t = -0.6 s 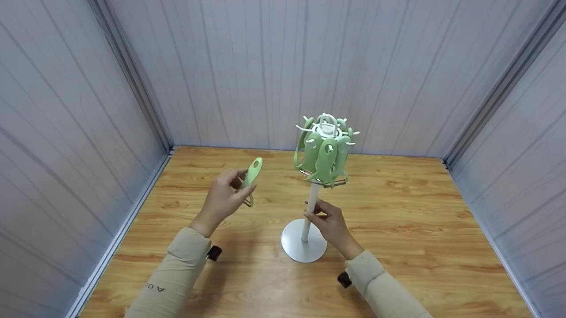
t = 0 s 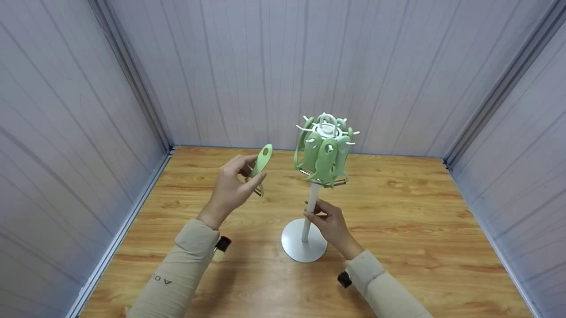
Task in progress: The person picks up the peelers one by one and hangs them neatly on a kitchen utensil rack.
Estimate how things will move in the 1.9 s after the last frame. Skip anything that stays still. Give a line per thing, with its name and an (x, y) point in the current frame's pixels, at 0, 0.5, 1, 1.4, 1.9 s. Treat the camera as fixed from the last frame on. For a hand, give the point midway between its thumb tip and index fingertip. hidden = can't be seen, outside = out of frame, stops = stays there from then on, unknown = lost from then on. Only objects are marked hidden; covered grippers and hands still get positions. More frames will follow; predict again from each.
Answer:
light green peeler: (261, 165) (270, 154) (278, 145) (283, 140) (292, 142)
left hand: (261, 166) (269, 156) (277, 146) (282, 142) (290, 140)

